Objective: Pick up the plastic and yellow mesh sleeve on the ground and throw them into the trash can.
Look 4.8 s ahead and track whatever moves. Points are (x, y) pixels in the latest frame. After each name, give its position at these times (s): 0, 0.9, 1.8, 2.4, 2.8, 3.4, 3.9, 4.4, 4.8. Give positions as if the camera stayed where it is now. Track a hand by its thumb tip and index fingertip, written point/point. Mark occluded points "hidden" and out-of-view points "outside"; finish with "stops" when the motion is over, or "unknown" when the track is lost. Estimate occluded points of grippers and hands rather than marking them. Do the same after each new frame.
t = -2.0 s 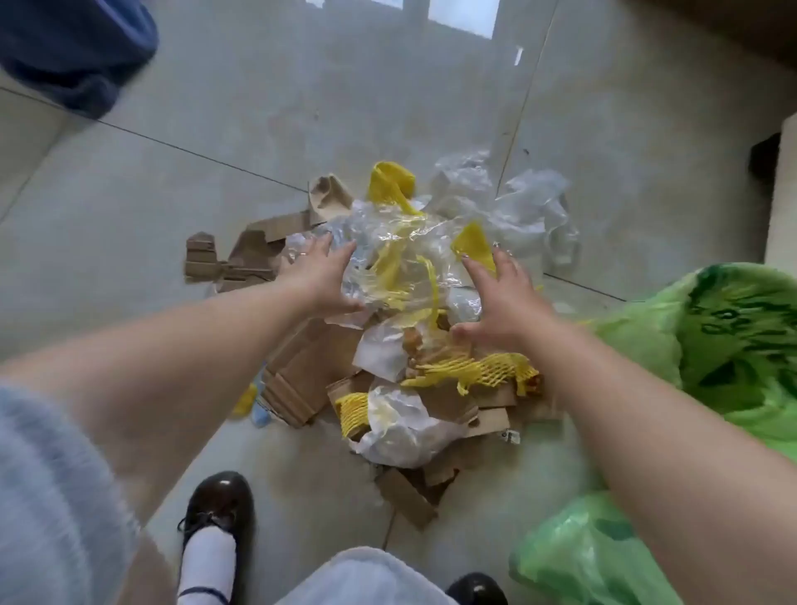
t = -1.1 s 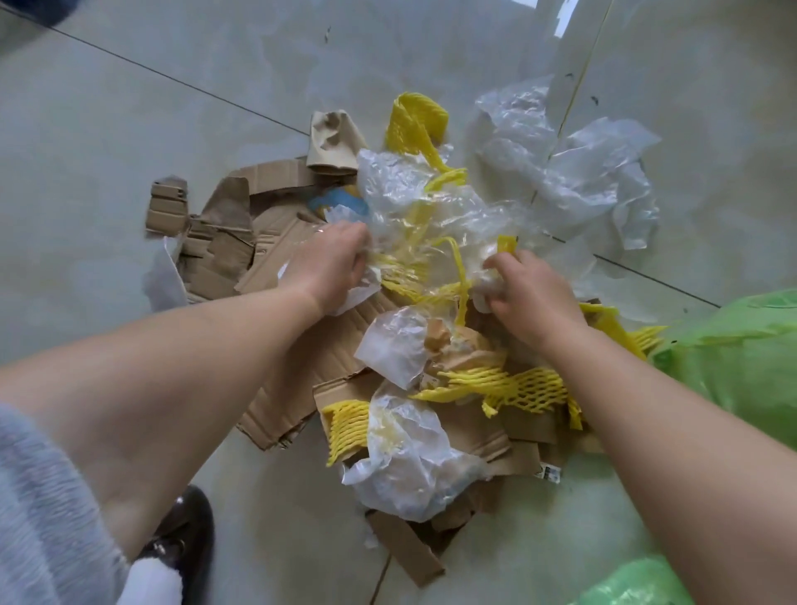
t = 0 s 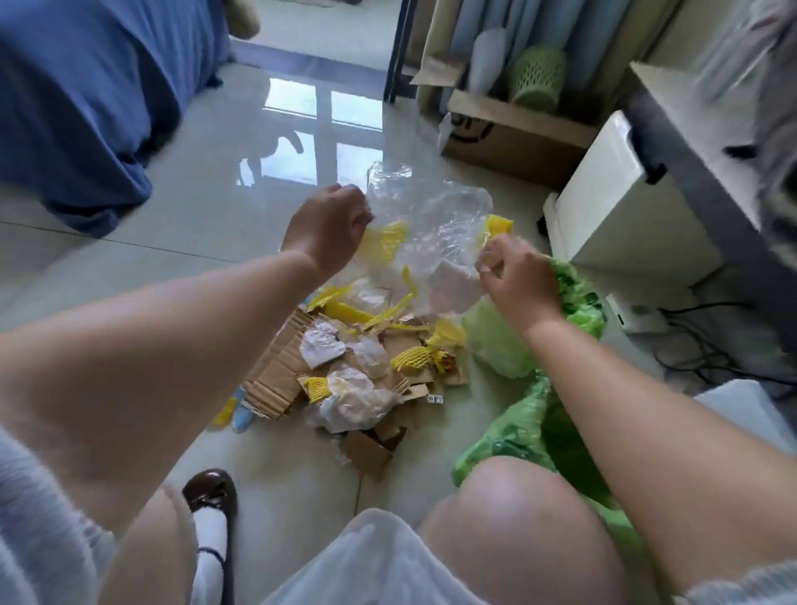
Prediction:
clear plastic wrap with yellow mesh scraps: (423, 237) (752, 329) (598, 416) (589, 425) (593, 455) stops
crumpled white plastic bag: (352, 402) (352, 402) (352, 402) (352, 402) (352, 402) (352, 402) (352, 402) (343, 397) (338, 382)
small white plastic scrap: (320, 344) (320, 344) (320, 344) (320, 344) (320, 344) (320, 344) (320, 344) (333, 341) (338, 338)
left hand: (368, 208)/(360, 210) (689, 324)/(661, 324) (562, 462)/(592, 416) (566, 473)/(596, 425) (504, 412)/(532, 365) (277, 424)/(298, 382) (297, 393)/(312, 344) (318, 361)/(341, 335) (322, 341)/(329, 340)
right hand: (483, 261)/(482, 257) outside (570, 466)/(585, 425) (574, 468)/(576, 465) (571, 401)/(576, 370) (378, 379)/(385, 331) (360, 416)/(372, 357) (355, 415)/(344, 372) (352, 377)/(355, 368)

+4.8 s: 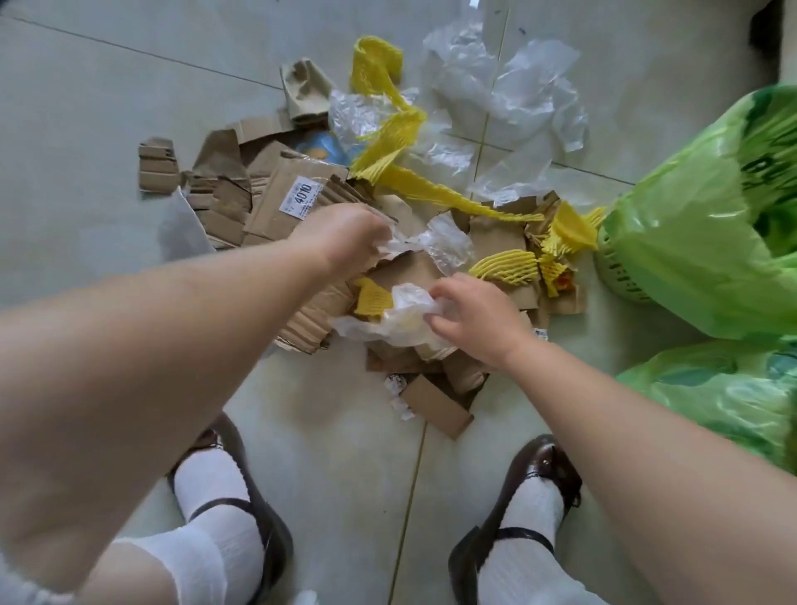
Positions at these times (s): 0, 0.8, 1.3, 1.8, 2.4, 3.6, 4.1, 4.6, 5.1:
crumpled white plastic bag: (401, 317) (414, 266) (405, 263) (537, 172) outside hidden hidden hidden hidden
small white plastic scrap: (401, 241) (163, 220) (198, 232) (316, 119) outside hidden hidden hidden hidden
translucent plastic piece: (183, 228) (234, 251) (214, 255) (322, 155) outside hidden hidden hidden hidden
yellow mesh sleeve: (504, 266) (504, 266) (504, 266) (504, 266) (504, 266) (504, 266) (504, 266) (504, 266) (467, 331)
left hand: (374, 242)/(385, 237) (218, 248)/(213, 236) (173, 234)/(179, 223) (297, 109)/(287, 94) outside outside (501, 342)/(529, 213) (469, 345)/(522, 326) (468, 318)/(473, 308)
right hand: (423, 310)/(426, 291) (419, 269)/(442, 248) (430, 251)/(440, 226) (569, 196)/(594, 131) outside outside outside (597, 316)/(611, 251) (546, 262)/(551, 219)

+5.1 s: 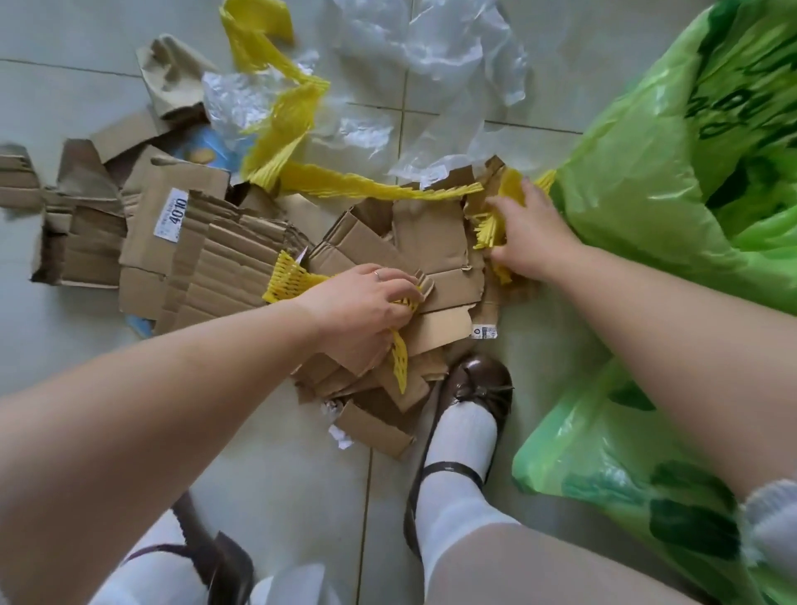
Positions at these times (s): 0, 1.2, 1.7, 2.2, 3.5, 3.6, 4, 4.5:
yellow mesh sleeve: (400, 343) (341, 140) (347, 126) (337, 74) outside outside outside outside
tangled yellow mesh with long strip: (504, 218) (455, 140) (432, 154) (447, 96) outside outside (700, 483) (742, 511)
crinkled plastic with yellow mesh strip: (276, 122) (297, 107) (329, 114) (318, 55) outside outside (719, 391) outside
left hand: (397, 331)/(405, 316) (345, 151)/(339, 112) (326, 127)/(328, 117) (307, 70)/(310, 65) outside outside (743, 444)/(738, 390) (774, 492)/(758, 443)
right hand: (486, 250)/(489, 196) (458, 152)/(440, 117) (449, 149)/(431, 130) (448, 107)/(441, 95) outside outside (739, 482)/(780, 422) outside

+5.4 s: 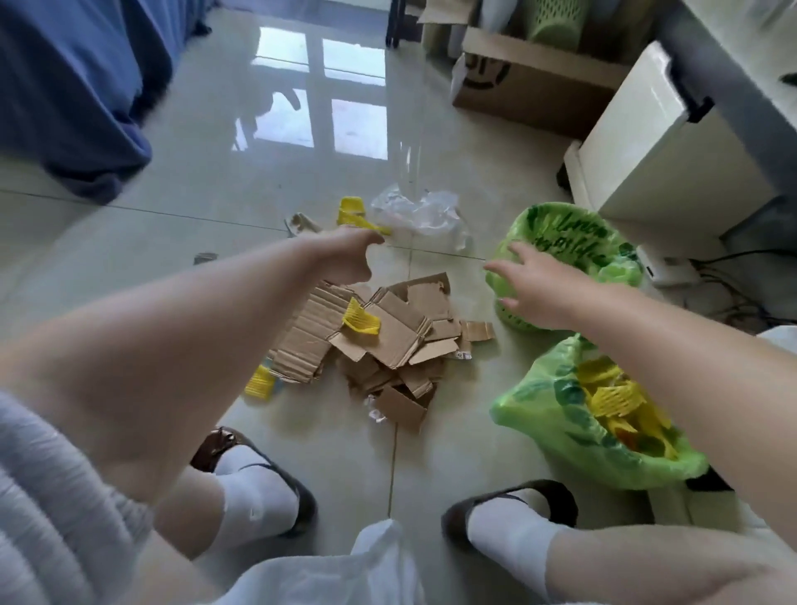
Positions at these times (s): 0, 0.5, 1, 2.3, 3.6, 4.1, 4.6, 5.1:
short yellow mesh sleeve: (361, 319) (361, 319) (373, 298) (344, 213) (346, 164) (545, 241) (633, 328) (611, 354)
curled yellow mesh sleeve: (355, 215) (355, 215) (355, 215) (362, 217) (370, 191) (568, 288) (629, 349) (603, 361)
large translucent plastic bag: (421, 212) (421, 212) (421, 212) (405, 219) (433, 198) (637, 304) (666, 366) (648, 378)
left hand: (361, 273)/(380, 235) (349, 320)/(361, 277) (362, 296)/(382, 288) (378, 226)/(375, 221) (376, 192)/(366, 185) (572, 293)/(561, 276) (622, 396)/(653, 351) (608, 401)/(616, 371)
right hand: (496, 295)/(483, 255) (445, 252)/(438, 217) (430, 257)/(427, 235) (424, 239)/(422, 229) (490, 218)/(486, 205) (734, 353)/(717, 332) (658, 409)/(653, 378) (590, 420)/(626, 378)

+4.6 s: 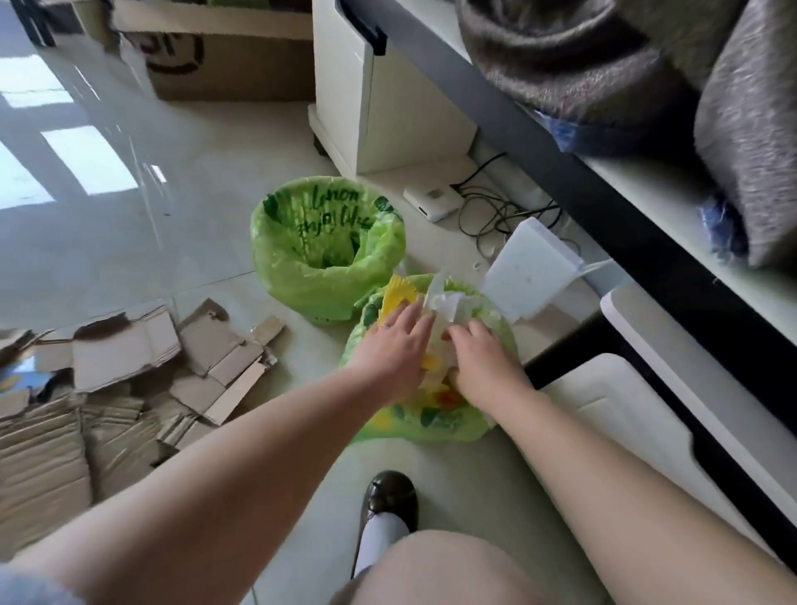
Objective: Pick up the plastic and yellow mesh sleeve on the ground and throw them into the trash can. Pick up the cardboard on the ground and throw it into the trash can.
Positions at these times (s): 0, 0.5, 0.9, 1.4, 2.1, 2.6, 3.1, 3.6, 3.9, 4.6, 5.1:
short yellow mesh sleeve: (398, 296) (411, 317) (405, 315) (373, 347) hidden hidden hidden hidden hidden hidden hidden
curled yellow mesh sleeve: (405, 318) (407, 329) (402, 327) (400, 360) stops
large translucent plastic bag: (442, 318) (448, 329) (450, 324) (454, 357) stops
square cardboard panel: (122, 349) (122, 349) (122, 349) (122, 349) (122, 349) (133, 347) (131, 347) (109, 337) (2, 334) (79, 503) (77, 488)
small torn cardboard piece: (215, 347) (215, 347) (215, 347) (215, 347) (215, 347) (220, 350) (218, 355) (210, 346) (210, 332) (215, 383) (217, 381)
long ridged cardboard piece: (44, 474) (44, 474) (44, 474) (44, 474) (44, 474) (44, 474) (44, 474) (44, 474) (44, 474) (34, 470) (38, 444)
large cardboard piece with dark flap: (205, 390) (205, 390) (205, 390) (205, 390) (205, 390) (205, 390) (205, 390) (205, 390) (205, 390) (185, 364) (186, 351)
left hand: (424, 365)/(431, 305) (430, 363)/(427, 328) (424, 372)/(430, 323) (305, 372)/(304, 314) (92, 357)/(61, 344) (127, 352)/(72, 331) (105, 350)/(30, 346) (51, 332)/(55, 336) outside (26, 518)/outside outside
right hand: (458, 359)/(446, 329) (422, 391)/(437, 330) (425, 388)/(438, 324) (373, 359)/(353, 275) (194, 359)/(206, 316) (212, 349)/(230, 320) (204, 357)/(227, 333) (198, 340)/(221, 329) (203, 323)/(215, 322) (203, 371)/(230, 351) (207, 370)/(222, 361)

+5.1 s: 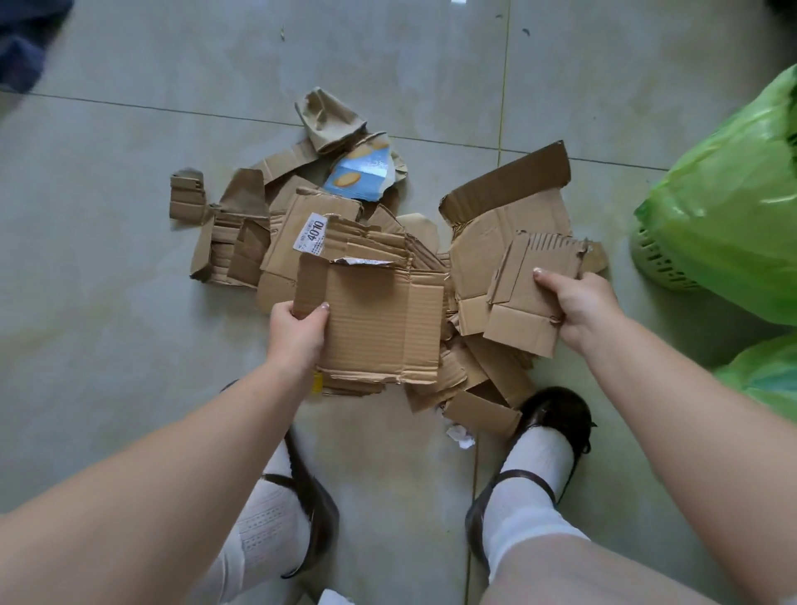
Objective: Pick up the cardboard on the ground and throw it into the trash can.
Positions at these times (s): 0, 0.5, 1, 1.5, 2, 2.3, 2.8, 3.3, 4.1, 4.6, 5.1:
square cardboard panel: (374, 318) (378, 258) (400, 241) (413, 149) outside outside outside outside hidden hidden hidden
small torn cardboard piece: (533, 291) (583, 277) (567, 255) (642, 167) outside outside outside outside hidden hidden hidden
long ridged cardboard piece: (365, 262) (366, 209) (394, 186) (384, 57) hidden outside outside outside hidden hidden hidden
large cardboard piece with dark flap: (502, 231) (559, 230) (534, 214) (626, 82) hidden hidden outside outside hidden hidden hidden
left hand: (324, 302)/(313, 304) (333, 250)/(321, 249) (358, 231)/(342, 232) (363, 151)/(358, 149) outside outside outside outside outside (181, 192)/(176, 177) (235, 243)/(196, 230)
right hand: (531, 272)/(542, 267) (583, 257)/(590, 262) (562, 238)/(569, 236) (633, 147)/(646, 138) outside outside outside outside outside (288, 213)/(321, 185) (311, 240)/(368, 200)

